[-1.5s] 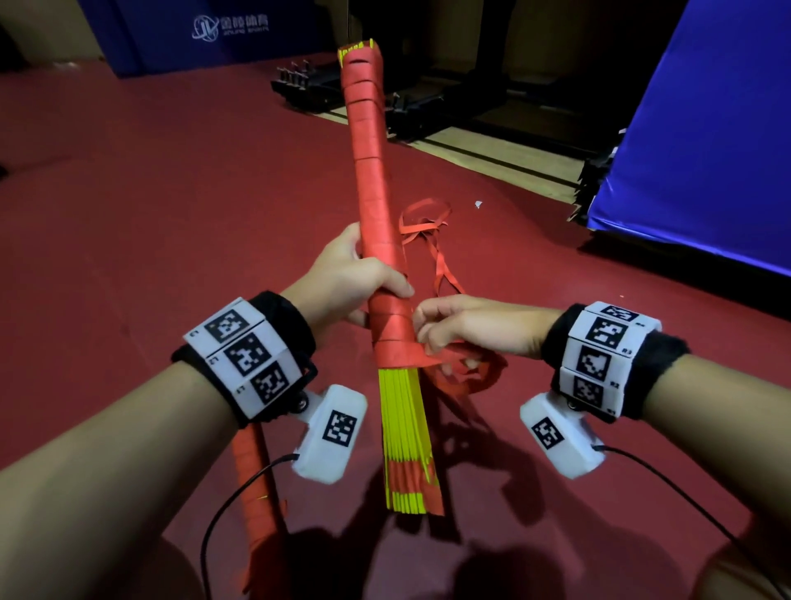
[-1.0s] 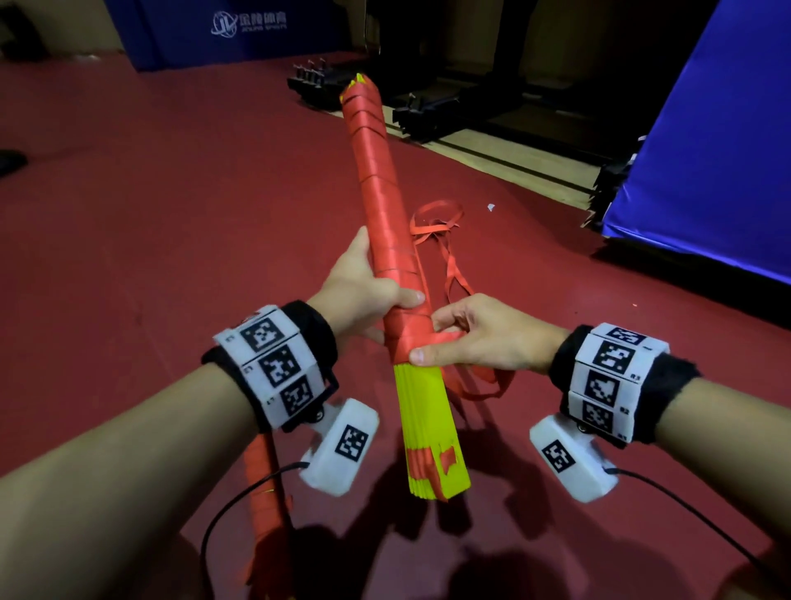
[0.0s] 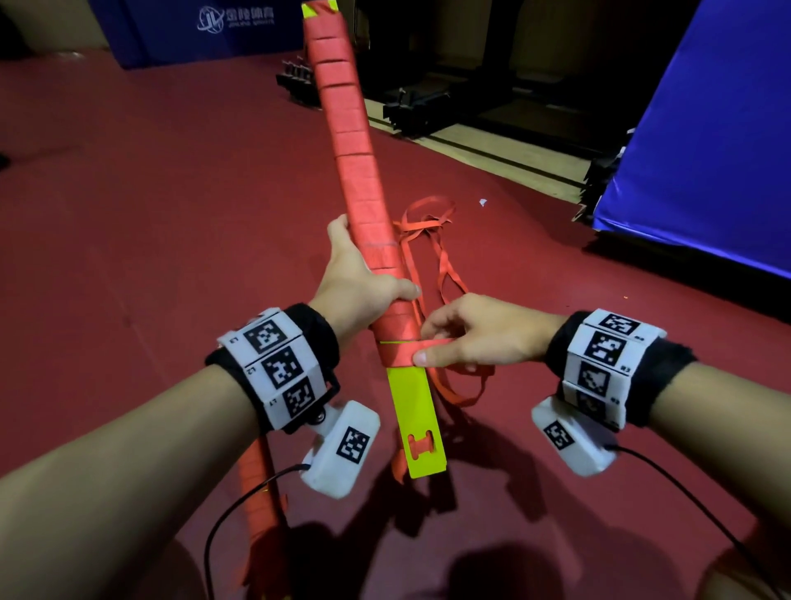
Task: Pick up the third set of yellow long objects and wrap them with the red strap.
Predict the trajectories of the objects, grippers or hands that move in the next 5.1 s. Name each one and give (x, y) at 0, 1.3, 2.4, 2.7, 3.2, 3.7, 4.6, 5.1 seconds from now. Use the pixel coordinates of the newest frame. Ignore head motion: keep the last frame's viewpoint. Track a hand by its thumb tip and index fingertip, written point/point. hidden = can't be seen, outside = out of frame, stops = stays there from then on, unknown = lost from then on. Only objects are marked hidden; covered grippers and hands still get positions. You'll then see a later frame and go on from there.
bundle of long yellow strips wrapped in red: (374, 235) (401, 236) (377, 242) (377, 240) (396, 242) (370, 239) (398, 237) (365, 244)
red strap: (435, 349) (456, 336) (434, 349) (438, 366) (448, 370) (431, 369) (443, 351) (416, 375)
left hand: (419, 288)/(361, 223) (434, 287)/(403, 202) (439, 280)/(366, 223) (417, 286)/(376, 220) (441, 264)/(399, 237) (406, 276)/(379, 235) (424, 290)/(414, 232) (406, 295)/(362, 251)
right hand: (410, 360)/(424, 356) (436, 351)/(429, 330) (409, 366)/(430, 335) (422, 358)/(416, 341) (420, 369)/(417, 335) (412, 370)/(422, 366) (418, 377)/(429, 362) (400, 390)/(409, 379)

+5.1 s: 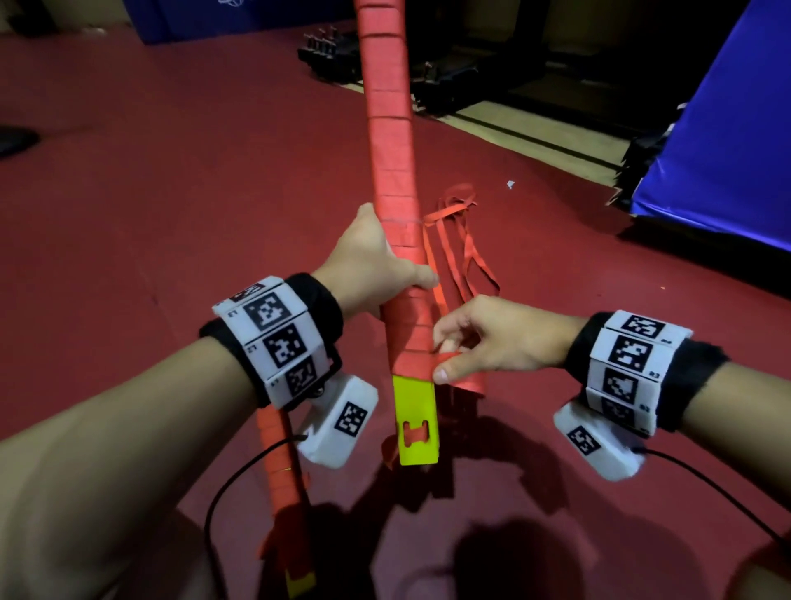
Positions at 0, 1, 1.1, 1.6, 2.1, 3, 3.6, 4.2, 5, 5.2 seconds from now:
bundle of long yellow strips wrapped in red: (399, 223) (407, 215) (408, 212) (418, 199) (406, 212) (410, 208) (394, 209) (396, 202) (393, 218) (387, 207)
red strap: (450, 362) (480, 354) (483, 356) (442, 348) (466, 336) (477, 372) (450, 361) (493, 364) (502, 354) (504, 346)
left hand: (442, 278)/(395, 230) (442, 266)/(419, 219) (433, 263)/(421, 219) (457, 266)/(400, 157) (417, 254)/(364, 148) (452, 246)/(358, 148) (424, 259)/(345, 149) (425, 256)/(372, 159) (437, 251)/(333, 175) (433, 238)/(329, 164)
right hand: (433, 378)/(442, 366) (458, 354)/(446, 341) (460, 361)/(425, 332) (421, 362)/(423, 301) (447, 359)/(415, 280) (437, 365)/(439, 332) (461, 368)/(465, 360) (469, 364)/(430, 337) (479, 348)/(485, 343) (470, 340)/(477, 325)

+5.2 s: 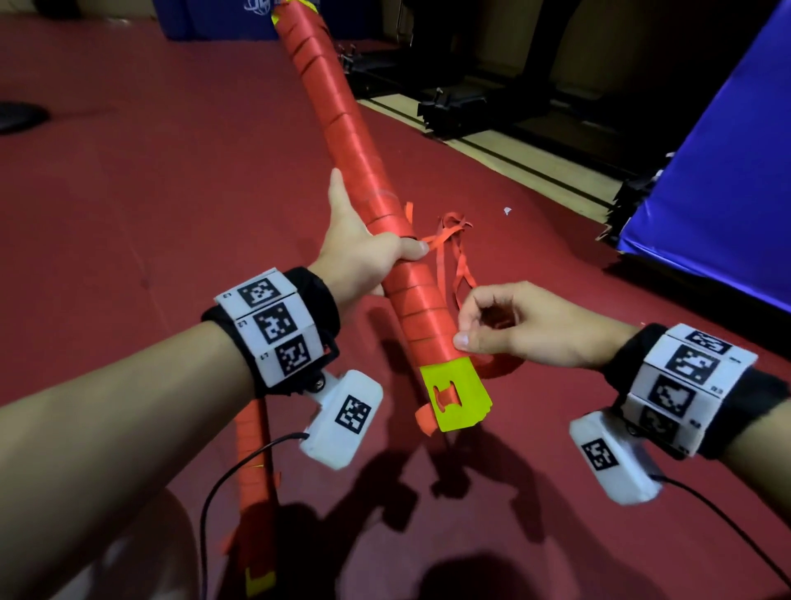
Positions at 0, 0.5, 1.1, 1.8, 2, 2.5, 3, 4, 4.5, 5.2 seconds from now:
bundle of long yellow strips wrapped in red: (383, 216) (370, 218) (385, 210) (381, 206) (388, 202) (378, 224) (390, 207) (386, 211) (398, 245) (378, 243)
red strap: (480, 356) (471, 345) (453, 380) (448, 370) (456, 377) (456, 400) (457, 400) (441, 385) (457, 434) (435, 397)
left hand: (423, 249)/(333, 171) (418, 250)/(371, 220) (450, 242)/(381, 199) (415, 240)/(321, 137) (420, 242)/(341, 136) (413, 250)/(387, 200) (410, 246)/(402, 195) (414, 244)/(390, 194) (442, 270)/(381, 190) (417, 281)/(394, 235)
right hand: (448, 347)/(457, 335) (442, 360)/(427, 308) (441, 377)/(444, 354) (446, 382)/(447, 379) (449, 395)/(424, 365) (418, 401)/(457, 389) (416, 402)/(416, 386) (423, 405)/(442, 394) (395, 450)/(412, 426) (432, 414)/(441, 398)

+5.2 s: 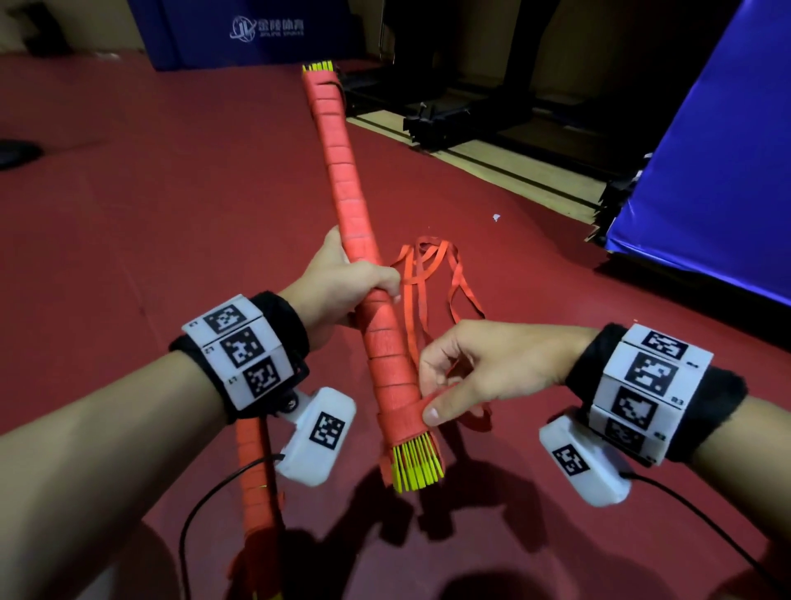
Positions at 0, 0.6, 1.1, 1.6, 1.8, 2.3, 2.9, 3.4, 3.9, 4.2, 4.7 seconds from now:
bundle of long yellow strips wrapped in red: (365, 260) (361, 271) (359, 263) (366, 264) (362, 263) (374, 252) (371, 265) (381, 233) (367, 248) (372, 249) (391, 251)
red strap: (426, 406) (420, 405) (415, 398) (411, 404) (414, 408) (440, 374) (425, 386) (444, 366) (430, 363) (439, 352) (436, 370)
left hand: (404, 294)/(380, 250) (407, 284)/(357, 255) (397, 287)/(362, 253) (409, 295)/(368, 263) (410, 300)/(370, 269) (416, 293)/(388, 259) (412, 295)/(391, 267) (411, 268)/(404, 232) (418, 265)/(361, 235) (413, 266)/(371, 241) (434, 283)/(395, 249)
right hand: (425, 423)/(432, 407) (393, 431)/(405, 378) (414, 403)/(393, 369) (392, 423)/(395, 385) (420, 408)/(415, 396) (432, 392)/(436, 376) (408, 399)/(420, 386) (425, 388)/(413, 368) (406, 389)/(414, 354) (438, 362)/(438, 356) (416, 396)/(418, 363)

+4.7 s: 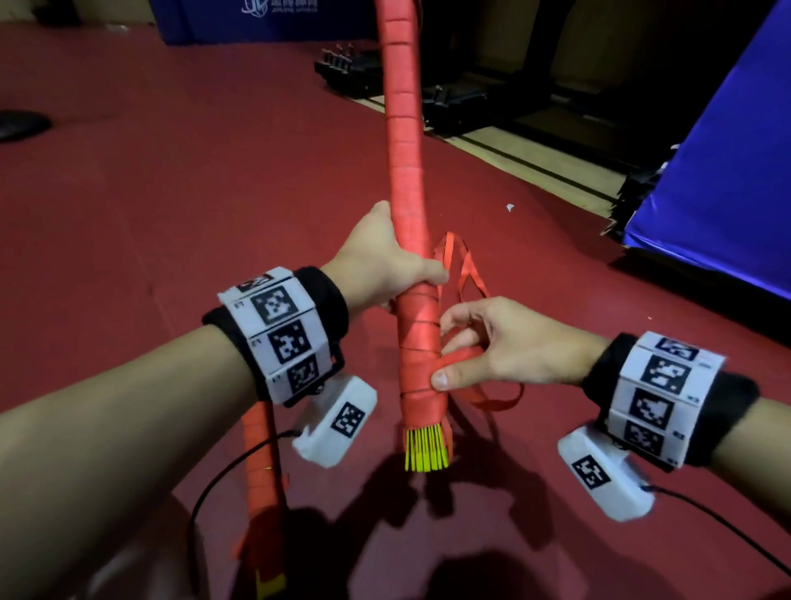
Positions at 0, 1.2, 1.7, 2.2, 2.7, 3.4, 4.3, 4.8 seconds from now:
bundle of long yellow strips wrapped in red: (412, 235) (389, 239) (403, 240) (404, 244) (404, 233) (419, 218) (421, 230) (432, 223)
red strap: (454, 360) (446, 355) (466, 342) (459, 352) (440, 343) (466, 339) stops
left hand: (455, 270)/(415, 233) (445, 262)/(373, 231) (439, 263)/(389, 233) (446, 267)/(399, 225) (454, 269)/(406, 207) (457, 250)/(424, 199) (440, 264)/(389, 156) (454, 248)/(405, 139)
right hand: (433, 386)/(434, 353) (420, 383)/(446, 350) (457, 363)/(459, 350) (436, 373)/(458, 368) (408, 361)/(424, 366) (455, 362)/(439, 332) (451, 354)/(454, 354) (442, 355)/(464, 346)

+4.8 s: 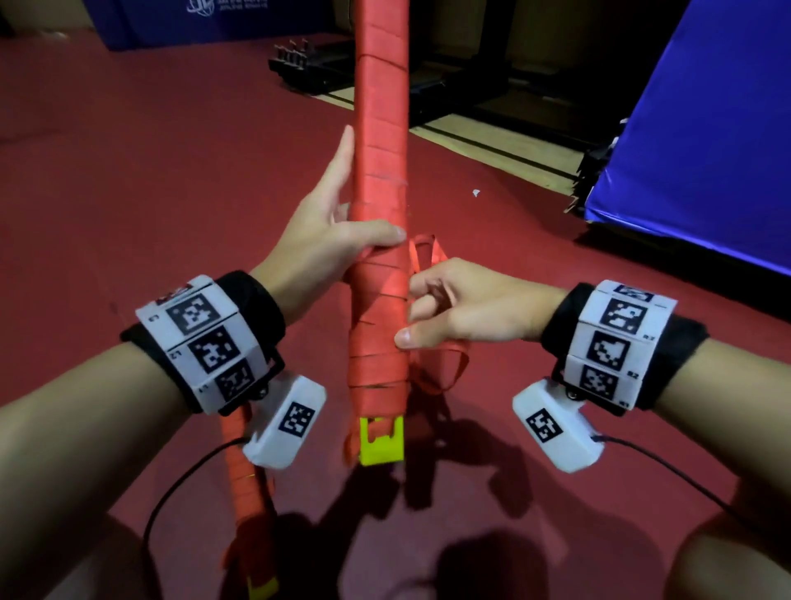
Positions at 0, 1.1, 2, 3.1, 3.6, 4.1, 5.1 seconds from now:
bundle of long yellow strips wrapped in red: (379, 213) (376, 221) (368, 229) (358, 225) (358, 227) (366, 220) (360, 237)
red strap: (420, 324) (408, 331) (417, 320) (403, 327) (410, 336) (398, 332) (414, 352)
left hand: (402, 235)/(344, 130) (422, 253)/(358, 153) (399, 266)/(376, 194) (398, 266)/(353, 194) (399, 254)/(360, 196) (398, 258)/(379, 195) (402, 275)/(354, 204)
right hand: (401, 342)/(419, 330) (391, 353)/(410, 329) (397, 340)/(410, 339) (413, 332)/(404, 326) (416, 337)/(431, 356) (402, 333)/(408, 355) (419, 362)/(422, 365)

